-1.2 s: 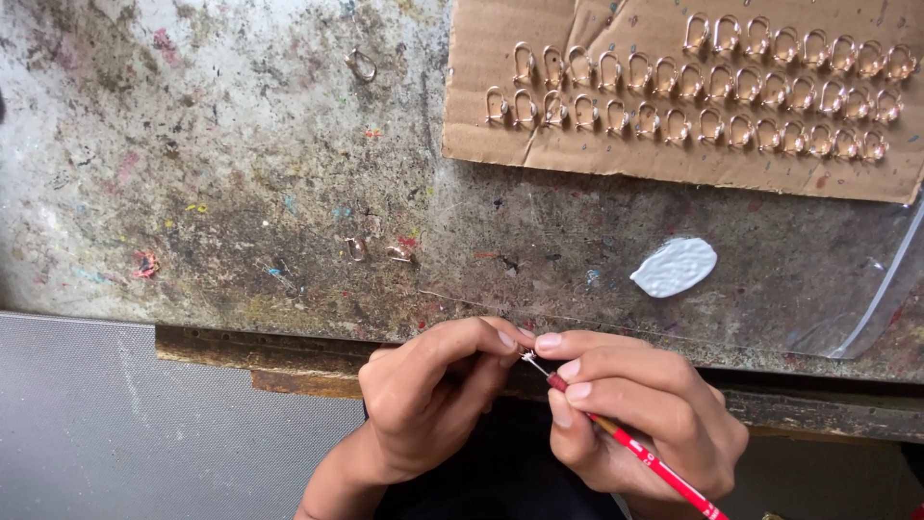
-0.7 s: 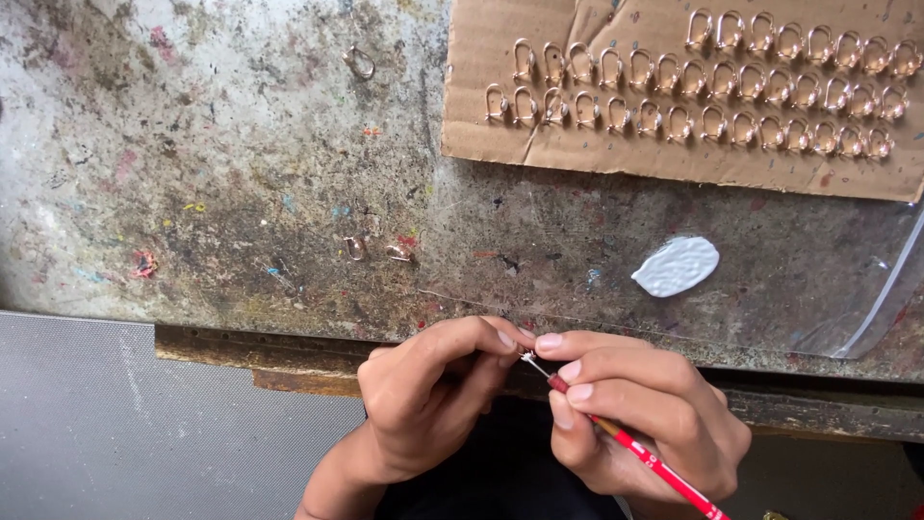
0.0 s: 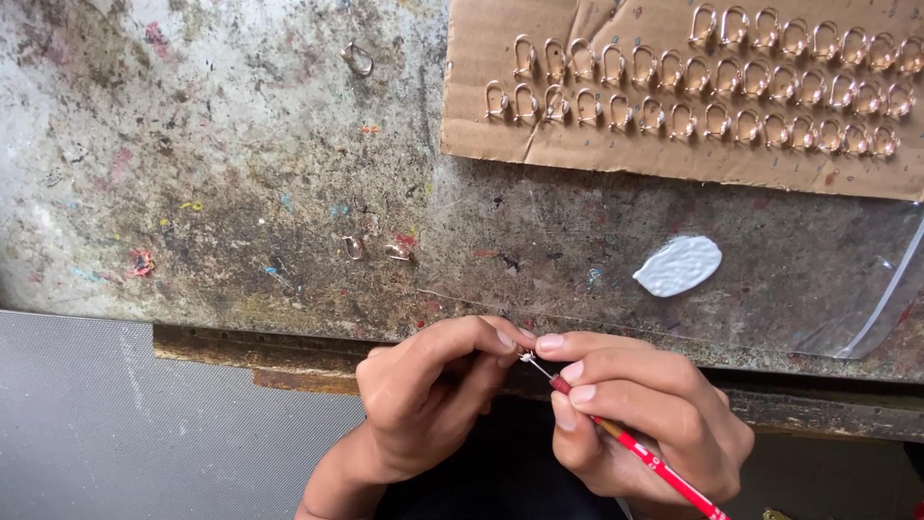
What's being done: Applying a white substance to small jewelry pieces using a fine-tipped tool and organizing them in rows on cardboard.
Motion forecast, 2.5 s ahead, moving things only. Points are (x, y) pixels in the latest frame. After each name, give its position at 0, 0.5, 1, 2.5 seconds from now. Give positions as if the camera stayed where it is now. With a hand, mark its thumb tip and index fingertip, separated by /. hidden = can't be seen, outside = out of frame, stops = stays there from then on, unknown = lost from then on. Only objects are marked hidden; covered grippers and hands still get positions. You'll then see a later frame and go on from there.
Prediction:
red fine-tipped applicator tool: (638, 451) (640, 451) (643, 450) outside
small rose-gold jewelry piece: (525, 355) (525, 355) (525, 355) (537, 412)
left hand: (503, 349)/(499, 344) (503, 348)/(499, 343) (502, 348)/(499, 345) (516, 404)/(520, 404)
right hand: (563, 394)/(581, 393) (564, 394)/(583, 396) (563, 394)/(587, 392) (690, 474)/(717, 480)

